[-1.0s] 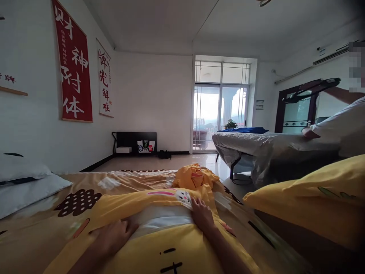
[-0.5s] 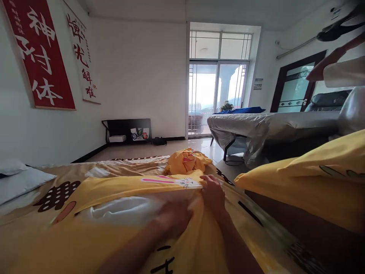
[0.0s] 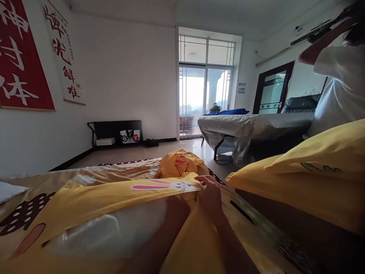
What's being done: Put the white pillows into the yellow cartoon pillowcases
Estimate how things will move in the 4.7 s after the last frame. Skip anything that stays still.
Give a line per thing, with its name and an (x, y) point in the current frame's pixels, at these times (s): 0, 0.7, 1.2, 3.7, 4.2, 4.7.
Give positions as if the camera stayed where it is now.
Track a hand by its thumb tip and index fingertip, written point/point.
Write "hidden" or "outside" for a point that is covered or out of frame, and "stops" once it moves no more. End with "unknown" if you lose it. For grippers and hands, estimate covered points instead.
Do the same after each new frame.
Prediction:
yellow cartoon rabbit pillowcase: (123, 228) (127, 244) (124, 250) (137, 235) (135, 228) (140, 228)
white pillow: (114, 232) (105, 235) (105, 234) hidden hidden (96, 220)
left hand: (191, 203)/(191, 192) (185, 197)/(186, 182) (189, 201)/(188, 187) unknown
right hand: (203, 192)/(195, 180) (198, 191)/(191, 177) (196, 197)/(187, 184) (197, 188)/(190, 178) (195, 190)/(187, 180) (201, 187)/(194, 175)

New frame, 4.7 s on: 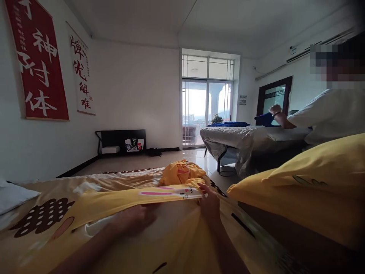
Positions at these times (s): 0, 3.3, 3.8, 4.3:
yellow cartoon rabbit pillowcase: (143, 236) (101, 216) (121, 231) (125, 235)
white pillow: (103, 226) hidden (120, 211) (121, 212)
right hand: (201, 196)/(195, 185) (186, 152)/(186, 154) unknown

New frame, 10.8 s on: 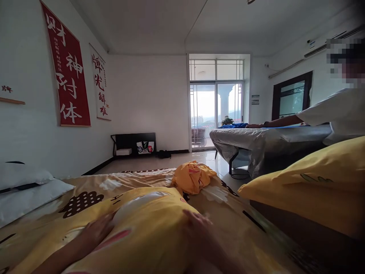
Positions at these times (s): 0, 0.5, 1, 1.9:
yellow cartoon rabbit pillowcase: (143, 232) (126, 247) (119, 258) (112, 260)
white pillow: (136, 205) (133, 207) (127, 221) (110, 231)
left hand: (113, 221)/(119, 208) (77, 231)/(73, 235) (63, 238)/(66, 235) (166, 240)/(166, 245)
right hand: (181, 222)/(184, 210) (188, 238)/(190, 223) (202, 253)/(204, 250) (176, 230)/(176, 228)

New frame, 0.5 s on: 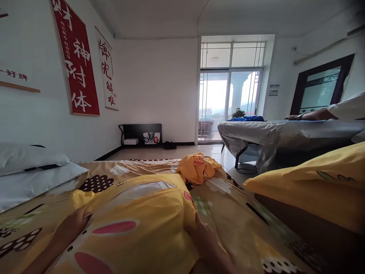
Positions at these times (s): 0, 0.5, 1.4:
yellow cartoon rabbit pillowcase: (134, 225) (128, 233) (122, 233)
white pillow: (140, 192) (135, 203) (120, 210)
left hand: (92, 208)/(89, 211) (81, 212)/(84, 210) (170, 222)/(170, 226)
right hand: (191, 223)/(193, 211) (204, 237)/(205, 235) (179, 215)/(179, 214)

